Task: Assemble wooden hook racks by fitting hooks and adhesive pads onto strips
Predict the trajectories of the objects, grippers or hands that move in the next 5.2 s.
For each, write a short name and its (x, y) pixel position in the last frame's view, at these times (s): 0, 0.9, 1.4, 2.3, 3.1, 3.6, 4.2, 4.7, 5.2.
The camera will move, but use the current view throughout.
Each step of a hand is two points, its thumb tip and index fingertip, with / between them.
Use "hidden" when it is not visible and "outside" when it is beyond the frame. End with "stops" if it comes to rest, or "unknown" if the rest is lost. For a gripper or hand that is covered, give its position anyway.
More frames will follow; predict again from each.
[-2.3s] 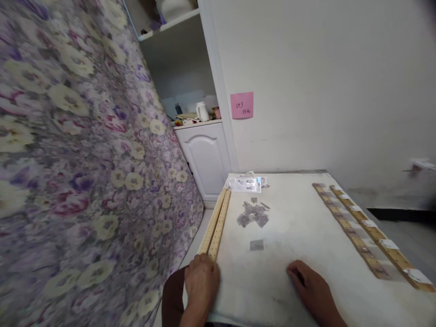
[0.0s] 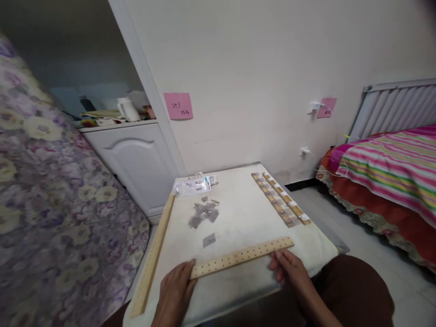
perforated wooden strip: (242, 256) (240, 259) (232, 256) stops
clear adhesive hook: (209, 240) (209, 240) (209, 240) (209, 240) (204, 244) (191, 269) (193, 280) (196, 283) (175, 280)
left hand: (194, 279)/(195, 262) (183, 286)/(184, 269) (172, 286)/(169, 268) (168, 289)/(167, 270) (167, 292)/(167, 277) (175, 275)/(188, 278) (184, 282)/(184, 290) (188, 289)/(190, 297) (176, 290)/(180, 297)
right hand: (275, 250)/(273, 259) (258, 259)/(251, 250) (247, 257)/(241, 250) (239, 248)/(236, 240) (212, 242)/(214, 244) (206, 268)/(200, 271) (207, 281)/(200, 276) (203, 274)/(202, 269) (182, 268)/(174, 268)

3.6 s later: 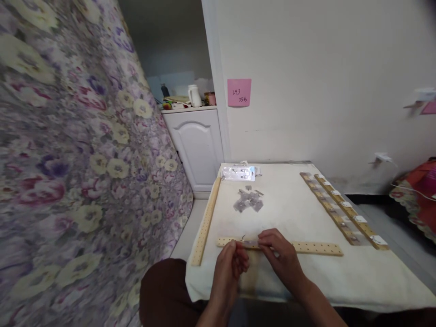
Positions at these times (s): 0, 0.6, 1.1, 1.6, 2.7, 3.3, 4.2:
clear adhesive hook: (249, 242) (248, 251) (247, 255) (227, 245) stops
left hand: (235, 242)/(244, 248) (242, 250)/(240, 257) (242, 257)/(242, 264) (228, 253)/(231, 260) (223, 249)/(228, 253) stops
right hand: (264, 246)/(258, 246) (263, 257)/(256, 251) (254, 250)/(252, 245) (232, 238)/(225, 235) (226, 237)/(222, 232) (227, 238)/(223, 233) (227, 241)/(224, 235)

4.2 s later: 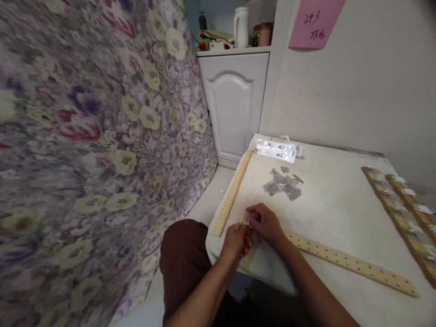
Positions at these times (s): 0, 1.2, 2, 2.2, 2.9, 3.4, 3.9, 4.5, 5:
right hand: (251, 219)/(248, 211) (249, 219)/(249, 210) (248, 219)/(249, 210) (248, 219)/(249, 210) (253, 214)/(248, 209) (260, 220)/(247, 221) (248, 215)/(248, 211) (248, 216)/(250, 209) (248, 220)/(250, 210)

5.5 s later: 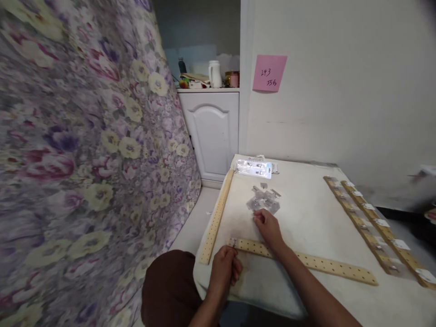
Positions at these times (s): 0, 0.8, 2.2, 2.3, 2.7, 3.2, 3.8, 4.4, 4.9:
clear adhesive hook: (258, 214) (263, 220) (257, 248) (255, 248) (252, 245) stops
left hand: (235, 250)/(236, 254) (234, 250)/(235, 254) (256, 259)/(253, 268) (254, 258)/(251, 265) (250, 252)/(249, 260) (250, 250)/(250, 257) stops
right hand: (255, 219)/(253, 216) (265, 228)/(265, 229) (261, 245)/(259, 244) (259, 243)/(257, 242) (257, 239)/(255, 238) (257, 238)/(253, 234) stops

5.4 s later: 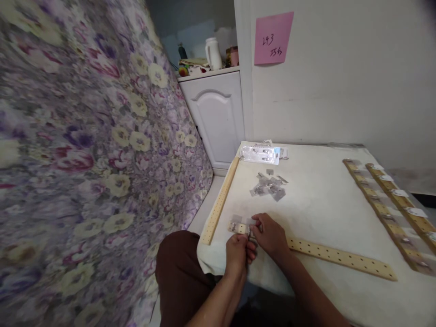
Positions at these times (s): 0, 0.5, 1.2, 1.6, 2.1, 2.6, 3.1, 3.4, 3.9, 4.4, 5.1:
clear adhesive hook: (279, 194) (279, 194) (279, 194) (279, 194) (279, 194) (279, 194) (279, 194) (279, 194) (279, 194) (278, 193) (292, 219)
left hand: (248, 234)/(249, 241) (248, 232)/(250, 240) (248, 232)/(250, 241) (248, 233)/(249, 241) (248, 232)/(249, 241) (248, 233)/(250, 241) (247, 233)/(249, 241) (246, 235)/(247, 241) (247, 237)/(246, 245) (248, 236)/(247, 244) (253, 243)/(251, 249)
right hand: (255, 226)/(253, 219) (254, 227)/(254, 220) (254, 228)/(254, 221) (254, 228)/(254, 221) (253, 228)/(254, 221) (253, 228)/(254, 221) (252, 228)/(253, 219) (255, 223)/(255, 217) (261, 222)/(257, 220) (274, 197)/(282, 185) (289, 228)/(290, 209)

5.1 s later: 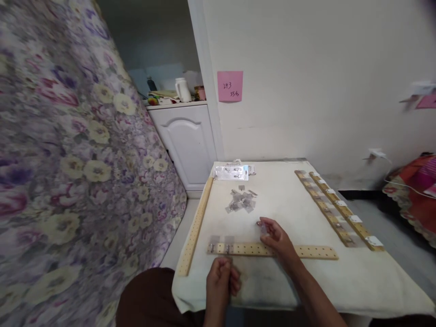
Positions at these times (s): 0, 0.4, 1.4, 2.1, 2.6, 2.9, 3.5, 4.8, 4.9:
clear adhesive hook: (264, 229) (263, 257) (262, 272) (259, 264) (248, 252) (248, 248) stops
left hand: (233, 261)/(232, 269) (255, 260)/(259, 265) (253, 270)/(250, 275) (254, 267)/(251, 271) (248, 256)/(247, 265) (246, 256)/(247, 261) (248, 254)/(249, 260) stops
right hand: (262, 237)/(262, 220) (270, 269)/(259, 241) (266, 255)/(268, 265) (261, 248)/(257, 252) (251, 242)/(246, 240) (251, 240)/(246, 239) (251, 242)/(246, 238) (250, 245)/(248, 238) (250, 246)/(248, 238)

